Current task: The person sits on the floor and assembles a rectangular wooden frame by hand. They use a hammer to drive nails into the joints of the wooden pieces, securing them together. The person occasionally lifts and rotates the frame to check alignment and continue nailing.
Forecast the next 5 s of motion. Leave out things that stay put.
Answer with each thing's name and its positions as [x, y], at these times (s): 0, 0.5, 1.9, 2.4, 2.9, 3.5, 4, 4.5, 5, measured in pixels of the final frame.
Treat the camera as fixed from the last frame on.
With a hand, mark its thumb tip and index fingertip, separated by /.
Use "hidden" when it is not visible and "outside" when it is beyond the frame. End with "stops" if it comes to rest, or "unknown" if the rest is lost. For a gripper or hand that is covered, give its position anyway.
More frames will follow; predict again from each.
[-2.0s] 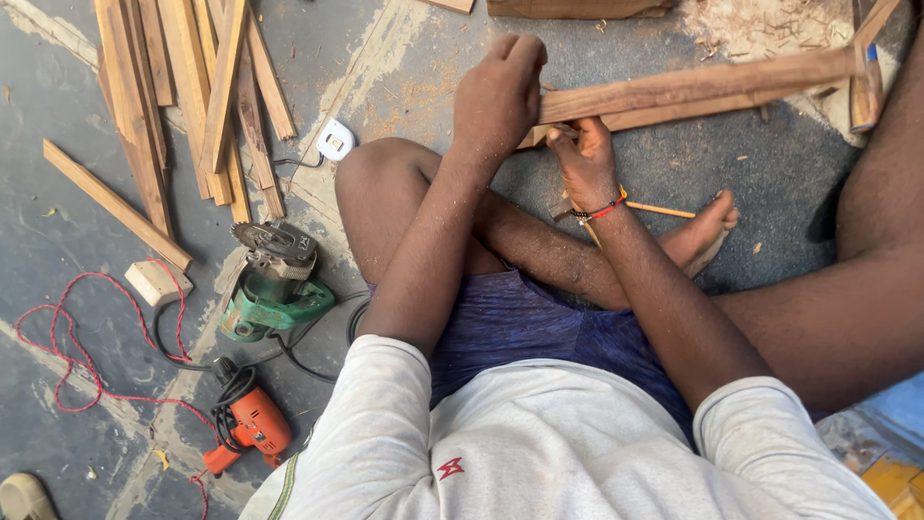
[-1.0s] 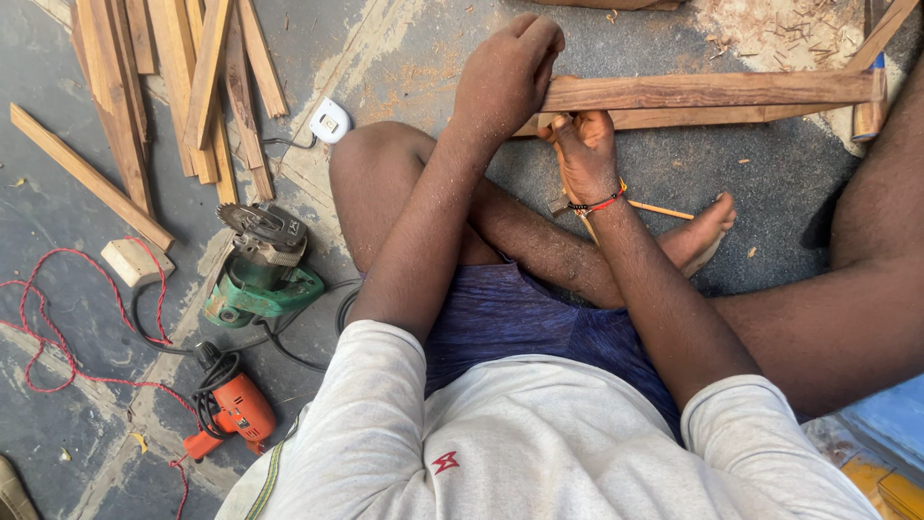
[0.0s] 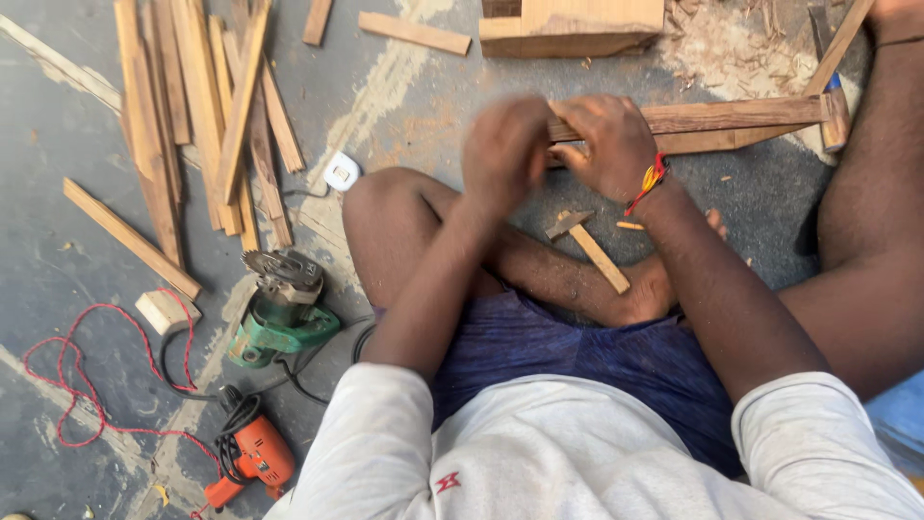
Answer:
rectangular wooden frame: [657, 124] [626, 135] [609, 129] [640, 143] [640, 134] stops
left hand: [543, 133]/[548, 116] [542, 190]/[540, 192] [514, 159]/[519, 144] [525, 158]/[529, 148] [526, 158]/[526, 152] [534, 155]/[534, 145] [541, 156]/[540, 142] [547, 153]/[542, 139] [549, 152]/[541, 140]

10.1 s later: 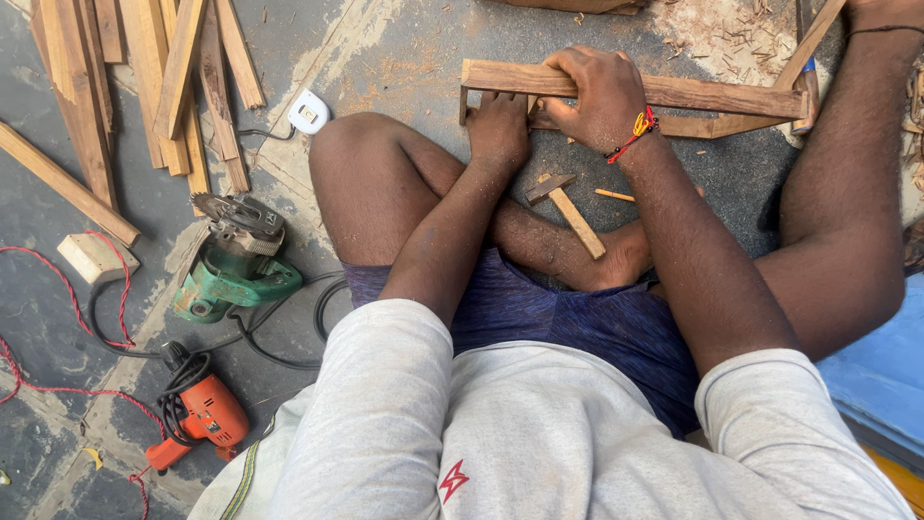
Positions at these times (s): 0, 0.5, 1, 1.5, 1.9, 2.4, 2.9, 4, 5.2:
left hand: [521, 123]/[518, 94] [522, 124]/[518, 97] [521, 124]/[518, 97] [520, 124]/[520, 95] [521, 122]/[519, 96] [519, 117]/[520, 99] [513, 146]/[512, 137] [560, 175]/[549, 151] [540, 74]/[546, 65]
right hand: [550, 101]/[551, 72] [548, 102]/[551, 72] [550, 102]/[551, 75] [548, 105]/[550, 75] [549, 102]/[550, 74] [557, 81]/[555, 61] [554, 87]/[554, 57] [550, 85]/[546, 54] [571, 77]/[551, 58]

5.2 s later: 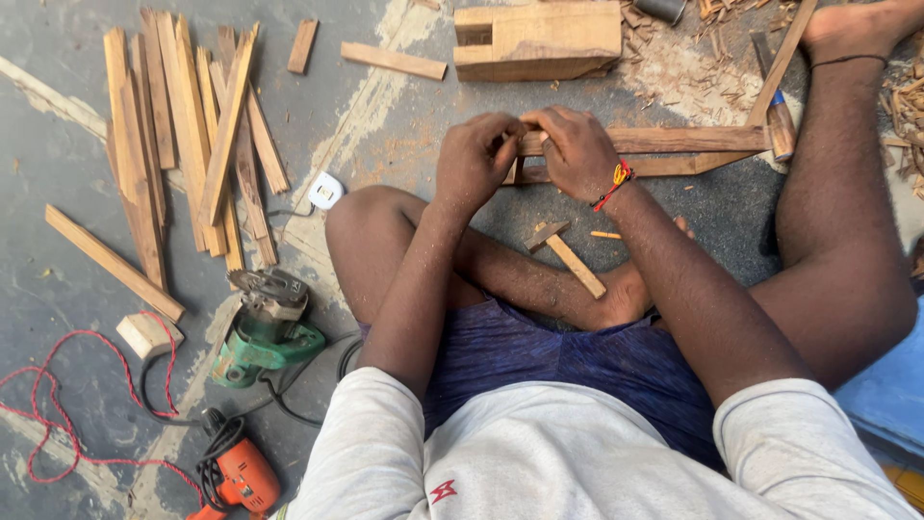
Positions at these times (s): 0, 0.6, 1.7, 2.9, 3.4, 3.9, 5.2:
small wooden-handled hammer: [572, 261] [572, 261] [572, 261] [572, 261] [572, 261] [572, 261] [626, 100]
right hand: [544, 134]/[525, 120] [547, 138]/[526, 121] [552, 139]/[527, 121] [554, 142]/[528, 124] [554, 144]/[528, 121] [583, 170]/[566, 157] [617, 111]/[627, 98]

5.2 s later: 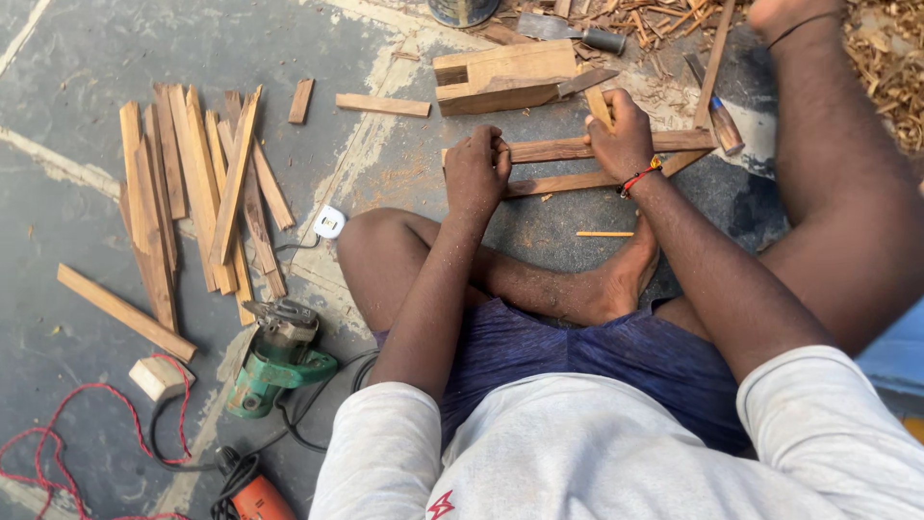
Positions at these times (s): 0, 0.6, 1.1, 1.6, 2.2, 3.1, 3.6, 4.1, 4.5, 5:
rectangular wooden frame: [577, 156] [562, 157] [562, 149] [568, 146] [568, 146] [558, 150] [561, 149] [568, 155] stops
small wooden-handled hammer: [598, 105] [550, 70] [581, 98] [533, 130] [524, 124] [544, 104] [570, 118] [566, 137] [564, 226] [562, 247]
left hand: [502, 148]/[497, 134] [504, 145]/[499, 133] [506, 143]/[502, 131] [506, 148]/[504, 114] [505, 146]/[500, 117] [507, 146]/[501, 121] [503, 146]/[504, 114] [520, 181]/[507, 169] [521, 174]/[515, 159] [524, 170]/[519, 146]
right hand: [591, 116]/[599, 105] [545, 85]/[555, 67] [583, 127]/[578, 97] [550, 157]/[544, 118] [552, 159]/[538, 115] [565, 145]/[553, 98] [586, 142]/[577, 116] [580, 160]/[571, 138] [583, 235]/[571, 226] [575, 256]/[564, 249]

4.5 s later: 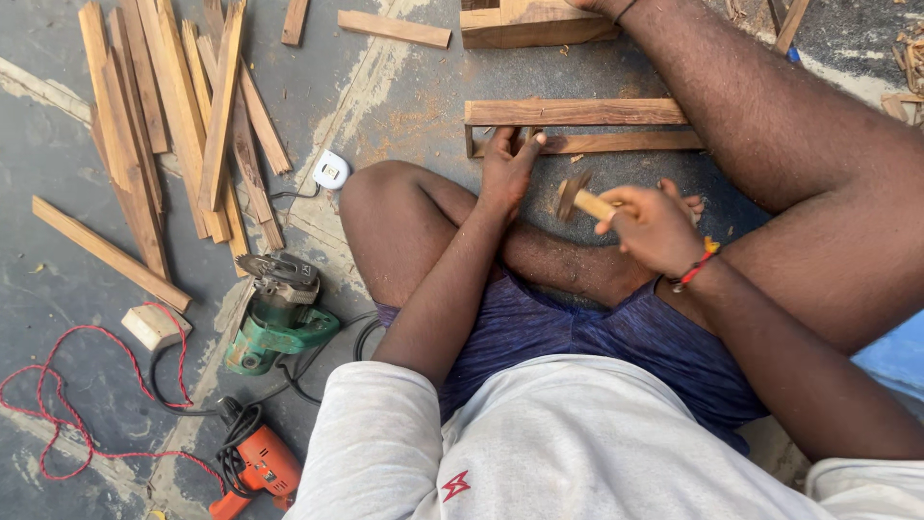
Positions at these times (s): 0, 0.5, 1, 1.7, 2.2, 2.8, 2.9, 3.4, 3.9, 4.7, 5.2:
small wooden-handled hammer: [591, 204] [585, 222] [585, 213] [595, 194] stops
left hand: [542, 136]/[536, 117] [546, 132]/[541, 101] [546, 129]/[540, 115] [540, 141]/[534, 121] [533, 135]/[533, 120] [530, 141]/[530, 115] [530, 141]/[530, 115] [527, 140]/[527, 115] [528, 141]/[528, 113] [527, 141]/[525, 114] [528, 149]/[526, 117]
right hand: [612, 213]/[597, 200] [598, 231]/[585, 221] [609, 216]/[608, 213] [546, 134]/[549, 108] [547, 129]/[551, 108] [546, 128]/[548, 103] [547, 127]/[548, 103] [544, 125]/[545, 103] [544, 124]/[546, 97] stops

